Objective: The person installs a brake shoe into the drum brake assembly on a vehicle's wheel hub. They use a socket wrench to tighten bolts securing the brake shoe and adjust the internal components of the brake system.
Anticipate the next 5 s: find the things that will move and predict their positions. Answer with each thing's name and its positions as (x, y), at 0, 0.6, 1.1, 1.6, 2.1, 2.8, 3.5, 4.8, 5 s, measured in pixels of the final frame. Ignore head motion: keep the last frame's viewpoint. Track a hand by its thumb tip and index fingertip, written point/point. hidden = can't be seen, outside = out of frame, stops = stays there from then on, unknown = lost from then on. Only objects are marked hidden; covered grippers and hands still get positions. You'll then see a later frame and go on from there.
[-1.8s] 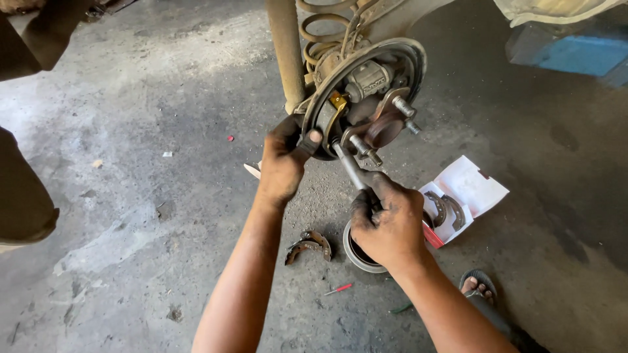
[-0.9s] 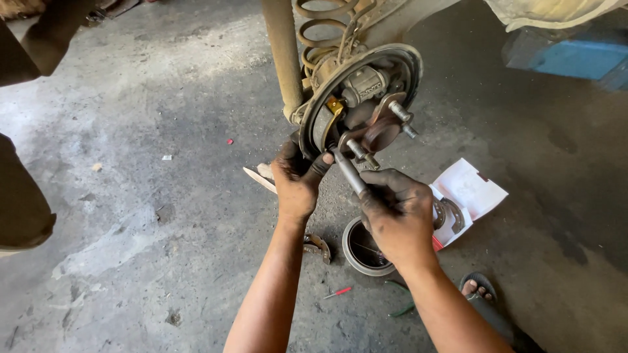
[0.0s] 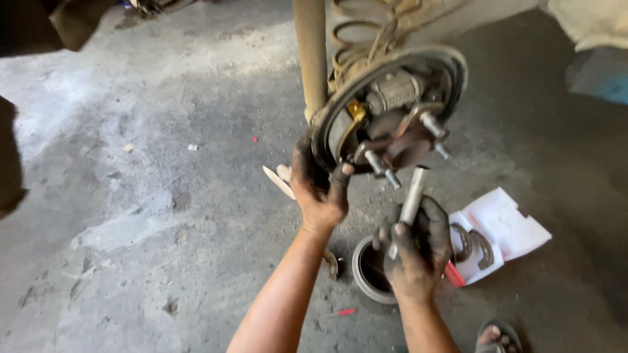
silver tubular socket tool: (409, 209) outside stops
small dark hold-down spring: hidden hidden hidden hidden hidden (358, 161) (359, 161) (375, 175) (365, 167)
left hand: (344, 165)/(316, 129) (355, 161)/(328, 125) (354, 157)/(328, 122) (358, 157)/(330, 118) (355, 158)/(328, 115) (359, 155)/(332, 114) (361, 152)/(336, 116) (352, 159)/(331, 118) (352, 159)/(331, 118)
right hand: (402, 230)/(421, 200) (372, 314)/(371, 309) (391, 261)/(387, 263) (397, 254)/(393, 257) (381, 226)/(382, 218) (368, 162)/(367, 159) (367, 161)/(364, 157) (381, 185)/(379, 183) (374, 175)/(372, 176)

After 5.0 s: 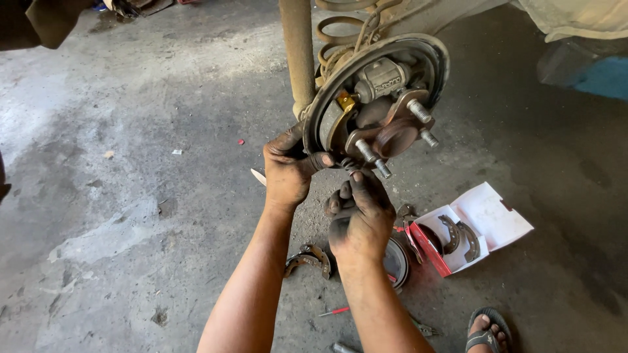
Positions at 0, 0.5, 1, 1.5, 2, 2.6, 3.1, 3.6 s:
small dark hold-down spring: (348, 165) (341, 155) stops
left hand: (335, 158)/(314, 118) (337, 158)/(314, 116) (339, 159)/(317, 121) (341, 160)/(314, 121) (343, 157)/(319, 124) (339, 164)/(318, 125) (343, 160)/(319, 133) (342, 160)/(319, 127)
right hand: (357, 172)/(356, 174) (350, 158)/(349, 159) (350, 159)/(348, 159) (355, 159)/(356, 158) (350, 165)/(352, 158) (345, 158)/(355, 158) (349, 161)/(349, 157) (351, 157)/(351, 158)

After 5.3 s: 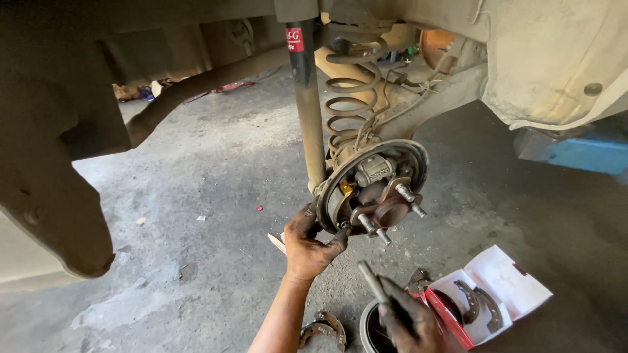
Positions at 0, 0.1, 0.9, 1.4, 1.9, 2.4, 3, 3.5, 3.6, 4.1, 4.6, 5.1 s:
silver tubular socket tool: (377, 287) (379, 271) (371, 246) (367, 247) (362, 254) (362, 254) (356, 247) (351, 243) (352, 241) (352, 251) (358, 252) (355, 245)
left hand: (346, 228)/(334, 212) (344, 229)/(333, 223) (345, 233)/(334, 205) (344, 231)/(334, 207) (345, 226)/(338, 213) (348, 225)/(338, 216) (341, 229)/(334, 212) (342, 229)/(334, 208) (341, 227)/(335, 208) (346, 229)/(336, 198) (347, 225)/(332, 199) (332, 225)/(331, 209)
right hand: (383, 304)/(384, 272) (383, 295)/(385, 265) (373, 276)/(372, 254) (370, 277)/(369, 253) (366, 280)/(365, 251) (365, 278)/(362, 254) (360, 276)/(359, 255) (360, 272)/(358, 251) (361, 270)/(359, 249) (357, 279)/(358, 257) (361, 273)/(363, 254) (362, 270)/(365, 253)

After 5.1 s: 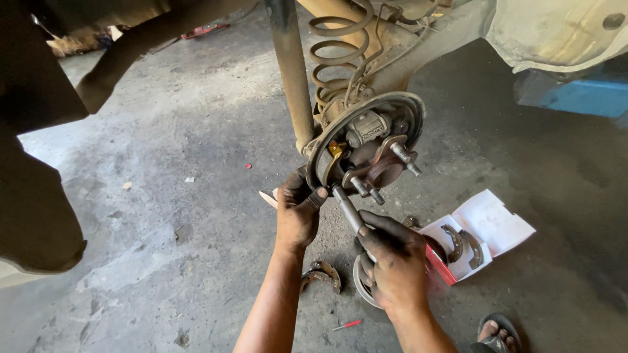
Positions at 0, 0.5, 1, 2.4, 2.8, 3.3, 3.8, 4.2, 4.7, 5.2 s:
left hand: (326, 188)/(324, 171) (336, 193)/(321, 176) (336, 192)/(323, 169) (339, 179)/(328, 164) (340, 181)/(329, 162) (329, 192)/(323, 165) stops

